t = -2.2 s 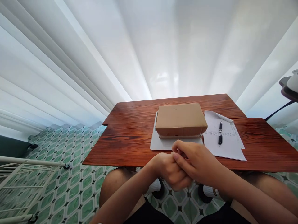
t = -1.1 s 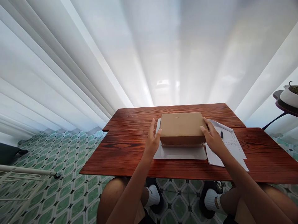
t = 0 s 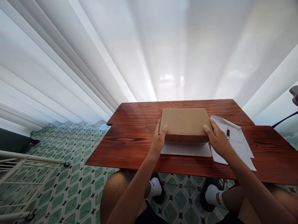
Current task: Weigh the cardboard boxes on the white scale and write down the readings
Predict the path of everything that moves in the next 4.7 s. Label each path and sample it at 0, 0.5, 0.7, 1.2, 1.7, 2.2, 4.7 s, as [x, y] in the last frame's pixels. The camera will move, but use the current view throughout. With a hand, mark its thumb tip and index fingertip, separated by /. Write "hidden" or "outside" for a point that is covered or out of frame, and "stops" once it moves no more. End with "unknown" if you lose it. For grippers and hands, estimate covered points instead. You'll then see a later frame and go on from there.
brown cardboard box: [185, 125] [180, 124] [175, 122] [153, 119] [134, 121] [130, 124] [130, 129]
left hand: [166, 124]/[162, 118] [158, 124]/[156, 116] [152, 122]/[151, 114] [128, 121]/[131, 113] [108, 123]/[112, 117] [105, 125]/[107, 119] [111, 131]/[113, 123]
right hand: [205, 125]/[206, 118] [200, 125]/[200, 116] [195, 122]/[195, 113] [171, 117]/[174, 108] [149, 117]/[154, 109] [143, 120]/[147, 113] [141, 126]/[147, 116]

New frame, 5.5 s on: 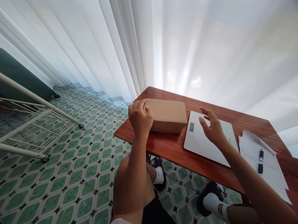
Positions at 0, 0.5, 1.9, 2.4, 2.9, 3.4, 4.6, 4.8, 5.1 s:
black pen: [261, 161] [261, 161] [261, 161] [264, 155] [288, 158] outside [289, 169] stops
left hand: [146, 107]/[149, 101] [164, 110]/[171, 106] [246, 164]/[261, 168] [285, 223]/[289, 222] [278, 215]/[287, 216] [269, 211]/[287, 215] [266, 209]/[282, 210] unknown
right hand: [200, 117]/[198, 109] [224, 138]/[219, 137] [260, 160]/[253, 156] [265, 157]/[256, 152] [280, 156]/[275, 159] [274, 156]/[272, 160] [262, 155]/[267, 164] stops

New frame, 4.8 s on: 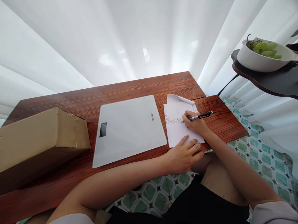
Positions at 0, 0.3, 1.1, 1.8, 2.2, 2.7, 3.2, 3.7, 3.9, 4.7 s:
black pen: [198, 117] [198, 117] [199, 117] [206, 118] [186, 114] [182, 110] [180, 110] [176, 109] stops
right hand: [182, 116]/[188, 122] [182, 115]/[188, 121] [182, 116]/[189, 121] [187, 110]/[191, 115] [192, 110]/[190, 106] [188, 111]/[187, 108] [188, 111]/[187, 108] [185, 105]/[182, 104] [182, 104]/[181, 109] [180, 108]/[179, 113]

